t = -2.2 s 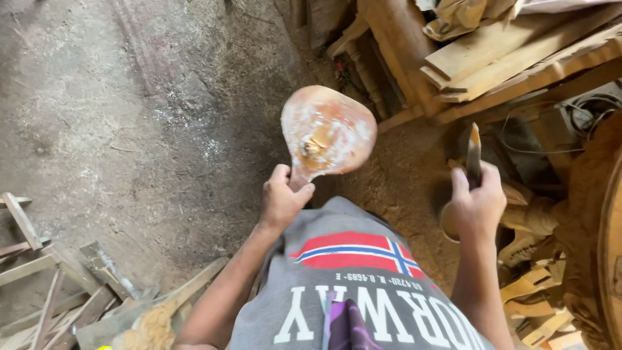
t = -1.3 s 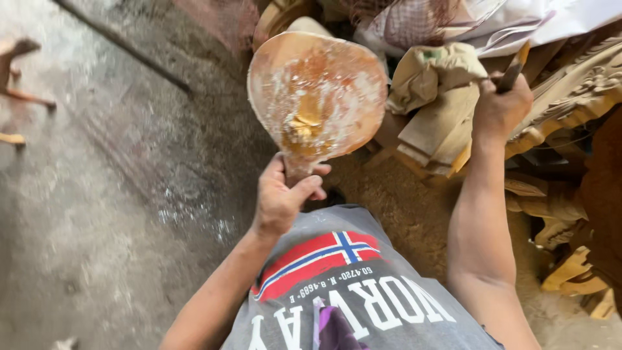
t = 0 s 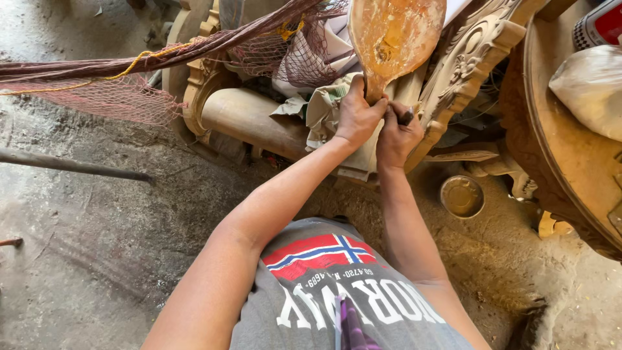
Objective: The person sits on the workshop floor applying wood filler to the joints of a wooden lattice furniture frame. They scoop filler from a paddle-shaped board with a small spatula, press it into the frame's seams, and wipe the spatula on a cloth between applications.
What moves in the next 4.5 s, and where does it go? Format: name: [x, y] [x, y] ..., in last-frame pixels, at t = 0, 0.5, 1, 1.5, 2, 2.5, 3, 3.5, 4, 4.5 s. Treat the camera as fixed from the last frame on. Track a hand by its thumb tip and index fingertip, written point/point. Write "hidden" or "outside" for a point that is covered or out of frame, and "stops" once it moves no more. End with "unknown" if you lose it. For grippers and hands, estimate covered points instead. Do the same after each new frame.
wooden paddle board with filler: [396, 34] [398, 19] [221, 67] [214, 91] [316, 2] outside outside outside [419, 9] [426, 11]
small dark-handled spatula: [405, 118] [461, 106] [334, 117] [424, 70] [393, 59] [390, 67] [412, 71] [405, 79] [415, 93] [445, 84]
crumpled beige cloth: [328, 110] [328, 98] [339, 75] [331, 77] [349, 73] [295, 87] [288, 85] [303, 89] [321, 67] [327, 66]
left hand: [388, 99]/[376, 86] [388, 95]/[377, 81] [252, 137]/[242, 130] [230, 165]/[221, 159] [331, 88]/[315, 68] [360, 63]/[343, 49] [348, 55]/[330, 41] [371, 73]/[356, 49] [393, 87]/[378, 64] [389, 91]/[380, 72]
right hand: [389, 107]/[388, 104] [422, 98]/[427, 93] [303, 119]/[306, 115] [400, 75]/[415, 55] [374, 66]/[373, 56] [362, 69]/[363, 65] [384, 62]/[384, 60] [378, 88]/[384, 70] [393, 88]/[392, 83] [428, 93]/[422, 91]

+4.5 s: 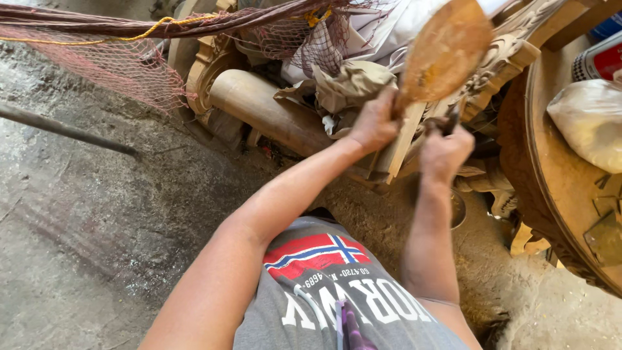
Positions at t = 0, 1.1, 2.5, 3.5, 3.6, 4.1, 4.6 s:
wooden paddle board with filler: [444, 53] outside outside outside outside outside outside
small dark-handled spatula: [452, 119] [76, 236] outside outside outside outside outside
small pale cloth scrap: hidden [68, 274] hidden outside outside outside outside
left hand: [402, 116]/[396, 99] [61, 284]/[58, 286] outside outside outside outside outside
right hand: [436, 124]/[431, 121] [80, 267]/[79, 264] outside outside outside outside outside

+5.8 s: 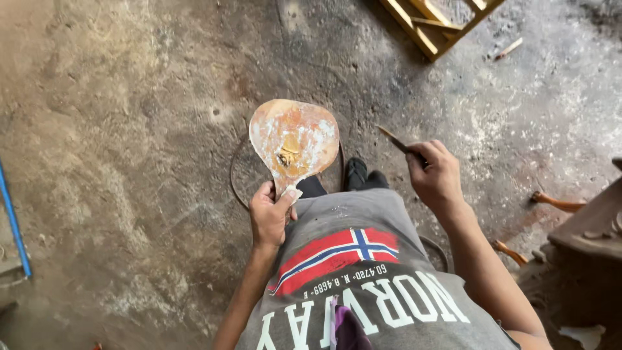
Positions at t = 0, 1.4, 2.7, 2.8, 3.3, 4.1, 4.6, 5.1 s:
wooden paddle board with filler: [294, 140] [578, 1] [472, 152] [483, 141] [479, 126] [479, 125] [478, 126] [484, 123]
small dark-handled spatula: [400, 146] [582, 165] hidden hidden [499, 146] [475, 136] [469, 136] [494, 89]
small pale cloth scrap: [292, 194] [452, 75] [437, 176] [447, 159] hidden hidden hidden hidden
left hand: [294, 191]/[290, 189] [458, 70]/[452, 63] [440, 177]/[440, 174] [447, 159]/[451, 157] [449, 132]/[452, 130] [446, 140]/[442, 131] [443, 140]/[440, 134] [455, 87]/[455, 84]
right hand: [410, 154]/[410, 147] [583, 179]/[588, 174] [524, 167]/[526, 159] [548, 156]/[549, 154] [502, 154]/[501, 150] [480, 146]/[478, 139] [474, 146]/[472, 138] [503, 96]/[498, 97]

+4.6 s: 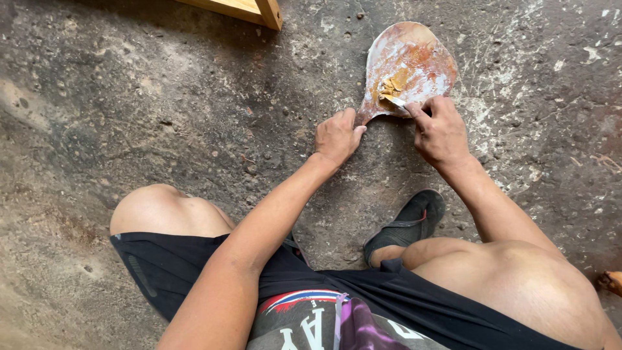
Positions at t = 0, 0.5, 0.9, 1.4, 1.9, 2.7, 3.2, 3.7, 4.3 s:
small dark-handled spatula: [400, 104] outside [294, 55] [278, 42] [283, 47] [277, 39] [287, 49] [404, 113] [370, 104]
left hand: [364, 129]/[351, 123] [261, 71]/[263, 57] [251, 72]/[252, 60] [253, 86]/[253, 79] [257, 84]/[255, 75] [263, 78]/[260, 72] [273, 69]/[272, 64] [329, 78]/[327, 73] [308, 69]/[305, 65]
right hand: [422, 120]/[408, 106] outside/[401, 0] [298, 65]/[296, 45] [269, 50]/[277, 24] [278, 51]/[278, 25] [271, 51]/[280, 24] [289, 69]/[287, 44] [409, 131]/[407, 115] [379, 118]/[376, 101]

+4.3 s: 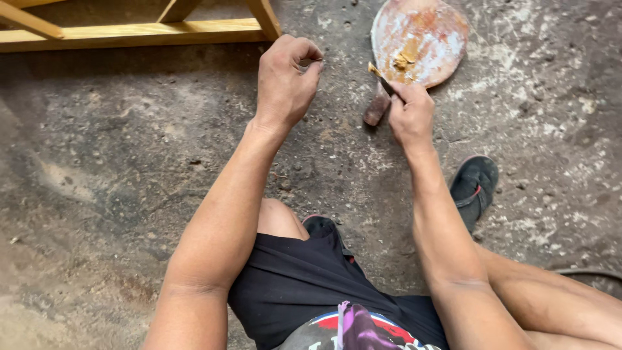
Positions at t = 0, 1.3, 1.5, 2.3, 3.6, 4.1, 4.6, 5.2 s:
small dark-handled spatula: [386, 85] [280, 46] [292, 50] [281, 44] [287, 53] [279, 36] outside outside
left hand: [319, 62]/[316, 59] [258, 74]/[256, 71] [259, 75]/[256, 72] [256, 81]/[252, 76] [247, 84]/[245, 81] [253, 82]/[251, 79] [261, 72]/[261, 69] [260, 75]/[257, 75]
right hand: [398, 95]/[391, 79] [278, 60]/[279, 32] [288, 58]/[286, 31] [274, 50]/[276, 22] [286, 50]/[276, 23] [285, 50]/[277, 22] outside outside

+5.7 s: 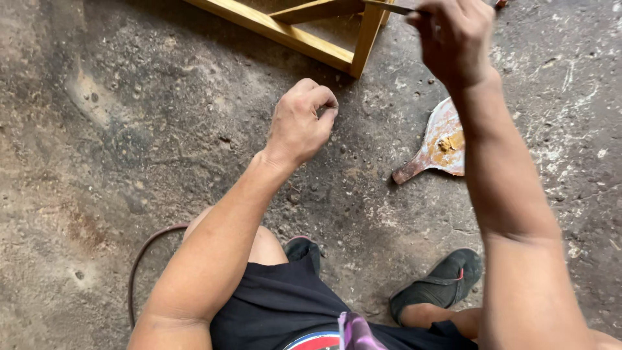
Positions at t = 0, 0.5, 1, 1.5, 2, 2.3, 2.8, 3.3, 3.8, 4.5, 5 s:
small dark-handled spatula: [397, 9] [414, 6] [412, 10] [387, 76] [360, 95] [353, 91] [353, 90] [352, 93] [352, 97] stops
left hand: [333, 109]/[331, 108] [338, 111]/[336, 110] [346, 110]/[345, 108] [342, 110]/[341, 109] [329, 114]/[331, 110] [329, 115]/[331, 111] [330, 117]/[331, 113] [333, 118]/[334, 114] [331, 119]/[332, 116] [335, 120]/[335, 117] [337, 120]/[338, 117]
right hand: [419, 11]/[421, 9] [442, 7]/[442, 12] [448, 26]/[426, 6] [399, 88]/[394, 79] [360, 103]/[364, 85] [348, 99]/[359, 81] [346, 103]/[356, 86] [344, 102]/[354, 85] [350, 104]/[355, 86] [354, 104]/[361, 85] [348, 104]/[354, 89]

